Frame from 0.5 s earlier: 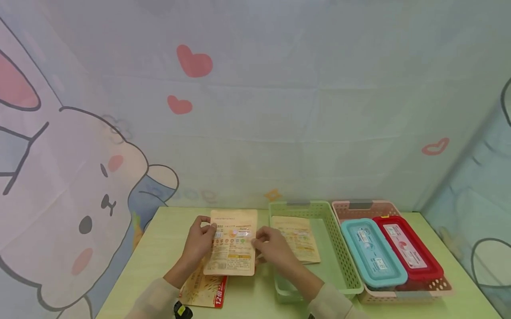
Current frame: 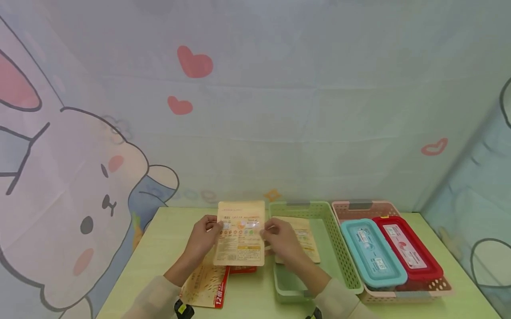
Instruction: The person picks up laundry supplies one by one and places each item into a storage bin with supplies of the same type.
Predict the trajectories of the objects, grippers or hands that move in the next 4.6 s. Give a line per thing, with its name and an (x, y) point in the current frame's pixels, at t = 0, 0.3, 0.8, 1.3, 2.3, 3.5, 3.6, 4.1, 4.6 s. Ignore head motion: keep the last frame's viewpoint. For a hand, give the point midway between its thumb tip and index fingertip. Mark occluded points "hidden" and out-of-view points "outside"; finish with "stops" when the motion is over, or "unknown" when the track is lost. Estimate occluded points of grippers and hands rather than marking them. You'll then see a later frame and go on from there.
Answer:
pale yellow laundry pouch: (240, 233) (246, 227) (250, 223) (258, 215) (274, 207) (290, 207) (292, 207) (301, 215) (305, 223)
left hand: (223, 217) (227, 215) (231, 213) (237, 210) (251, 204) (266, 205) (268, 205) (276, 209) (284, 216)
right hand: (259, 227) (264, 222) (269, 217) (279, 206) (292, 196) (310, 186) (312, 187) (317, 196) (319, 205)

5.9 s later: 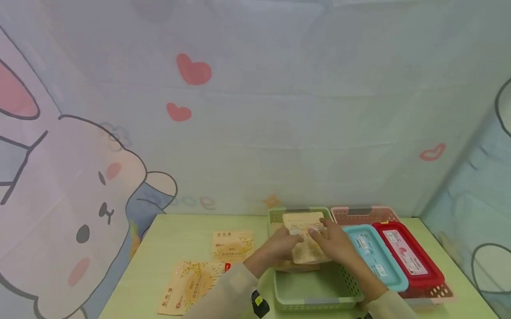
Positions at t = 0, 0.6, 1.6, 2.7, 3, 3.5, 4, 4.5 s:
left hand: (292, 230) (295, 228) (296, 229) (297, 226) (296, 225) (291, 218) (278, 215) (270, 211)
right hand: (310, 220) (305, 227) (306, 233) (303, 231) (302, 229) (300, 224) (292, 219) (287, 218)

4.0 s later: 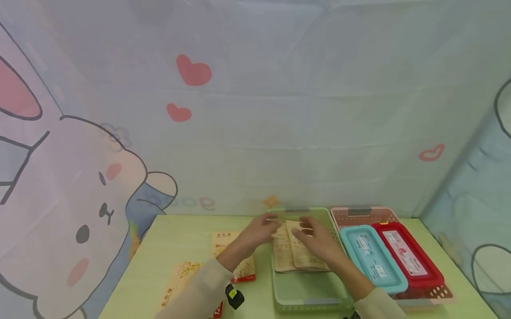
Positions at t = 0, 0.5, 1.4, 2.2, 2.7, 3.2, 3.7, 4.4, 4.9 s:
left hand: (277, 215) (269, 212) (238, 216) (215, 227) (217, 232) (219, 238) stops
right hand: (292, 219) (286, 219) (274, 219) (256, 219) (246, 218) (241, 232) (240, 238) (240, 240) (241, 235)

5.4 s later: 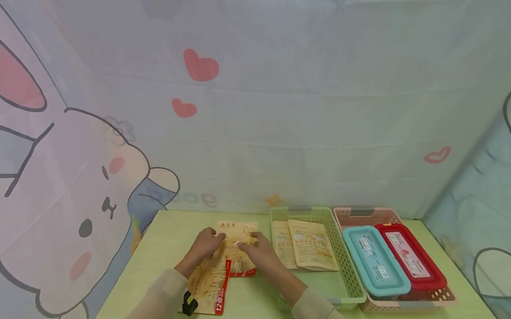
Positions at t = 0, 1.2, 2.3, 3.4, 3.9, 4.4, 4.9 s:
yellow laundry pouch with red stripe: (236, 248) (240, 235) (240, 226) (243, 225) (242, 226) (243, 227) (246, 226)
left hand: (221, 229) (224, 216) (223, 211) (223, 215) (222, 216) stops
right hand: (243, 232) (246, 226) (251, 219) (262, 221) (261, 222) (262, 221) (264, 218)

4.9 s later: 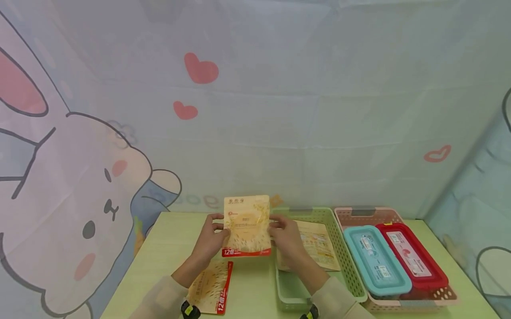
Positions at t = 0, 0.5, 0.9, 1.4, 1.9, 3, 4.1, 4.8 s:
yellow laundry pouch with red stripe: (247, 226) (249, 226) (249, 226) (252, 224) (256, 222) (266, 215) (284, 218) (293, 222)
left hand: (227, 219) (228, 219) (228, 220) (230, 219) (233, 217) (244, 212) (259, 213) (266, 214)
right hand: (265, 218) (268, 218) (268, 216) (270, 213) (272, 212) (282, 204) (303, 204) (311, 206)

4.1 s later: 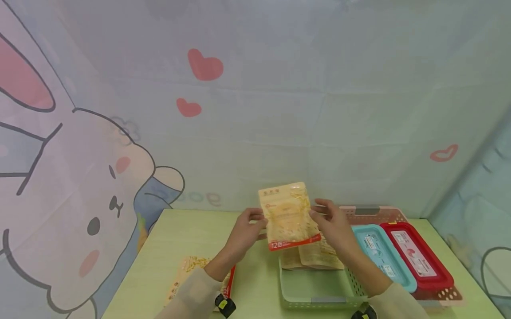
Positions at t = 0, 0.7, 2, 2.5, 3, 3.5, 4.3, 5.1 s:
yellow laundry pouch with red stripe: (288, 216) (297, 220) (304, 233) (307, 239) (306, 245) (309, 249) (309, 257) (309, 262)
left hand: (263, 211) (270, 213) (277, 224) (280, 229) (283, 232) (289, 234) (296, 242) (295, 244)
right hand: (307, 202) (315, 205) (319, 215) (321, 222) (319, 227) (321, 234) (320, 241) (317, 248)

